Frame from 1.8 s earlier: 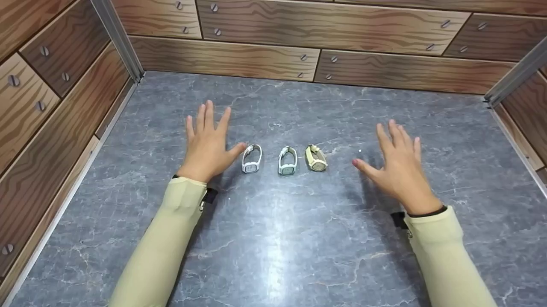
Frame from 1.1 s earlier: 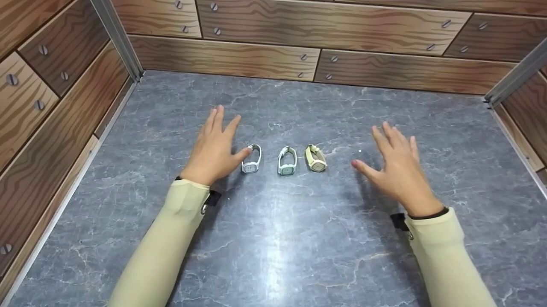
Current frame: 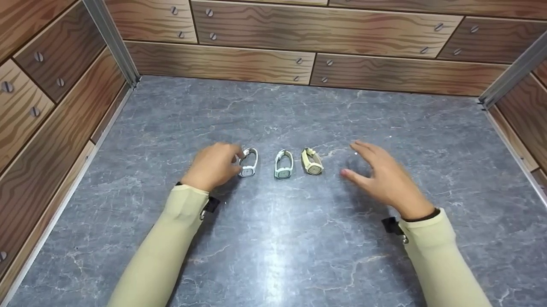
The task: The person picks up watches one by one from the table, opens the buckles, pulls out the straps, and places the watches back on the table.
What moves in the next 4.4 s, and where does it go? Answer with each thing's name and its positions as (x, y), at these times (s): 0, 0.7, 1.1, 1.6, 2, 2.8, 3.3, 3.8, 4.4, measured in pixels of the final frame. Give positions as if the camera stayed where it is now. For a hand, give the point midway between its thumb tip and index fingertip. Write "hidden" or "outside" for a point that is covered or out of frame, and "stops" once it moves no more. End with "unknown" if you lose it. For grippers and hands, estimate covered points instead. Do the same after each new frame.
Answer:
white wristwatch: (248, 163) (251, 163) (257, 163) (272, 148) (284, 132) (321, 154) (326, 168) (325, 168) (315, 164)
left hand: (252, 167) (255, 174) (258, 175) (269, 166) (281, 152) (307, 172) (312, 180) (320, 168) (308, 170)
right hand: (351, 162) (305, 174) (307, 174) (316, 170) (340, 156) (342, 156) (344, 159) (340, 161) (332, 164)

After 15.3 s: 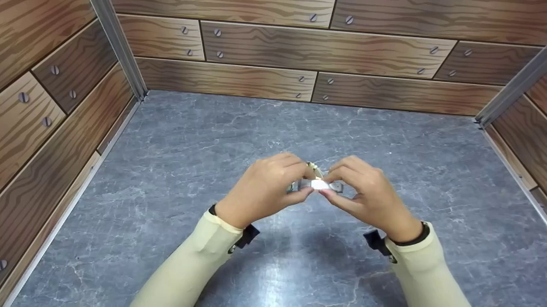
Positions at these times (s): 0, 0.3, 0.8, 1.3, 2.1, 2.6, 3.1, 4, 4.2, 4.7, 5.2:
white wristwatch: (320, 185) (319, 185) (319, 185) (317, 183) (318, 174) (313, 181) (316, 181) (318, 182) (318, 182) (316, 186) (315, 185)
left hand: (318, 186) (317, 186) (319, 186) (315, 184) (310, 178) (317, 183) (319, 183) (327, 188) stops
right hand: (328, 190) (328, 190) (326, 189) (326, 188) (337, 178) (325, 182) (333, 183) (332, 187) (331, 188) (328, 189) (332, 190)

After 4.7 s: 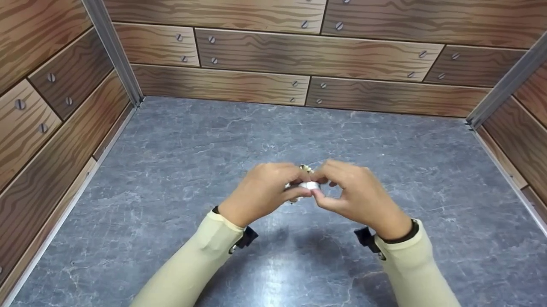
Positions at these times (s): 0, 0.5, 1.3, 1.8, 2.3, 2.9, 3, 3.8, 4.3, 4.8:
right hand: (319, 190) (324, 190) (333, 180) (324, 180) (323, 180) (323, 174) (321, 178) (325, 177) (317, 185) (323, 179)

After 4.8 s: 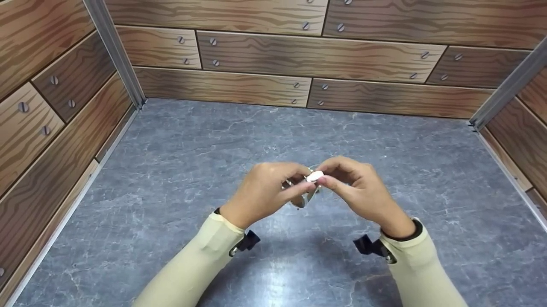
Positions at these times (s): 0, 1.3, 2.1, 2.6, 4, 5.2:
white wristwatch: (311, 183) (312, 184) (311, 183) (310, 185) (310, 183) (303, 201)
right hand: (324, 181) (326, 186) (323, 183) (323, 184) (323, 183) (314, 196)

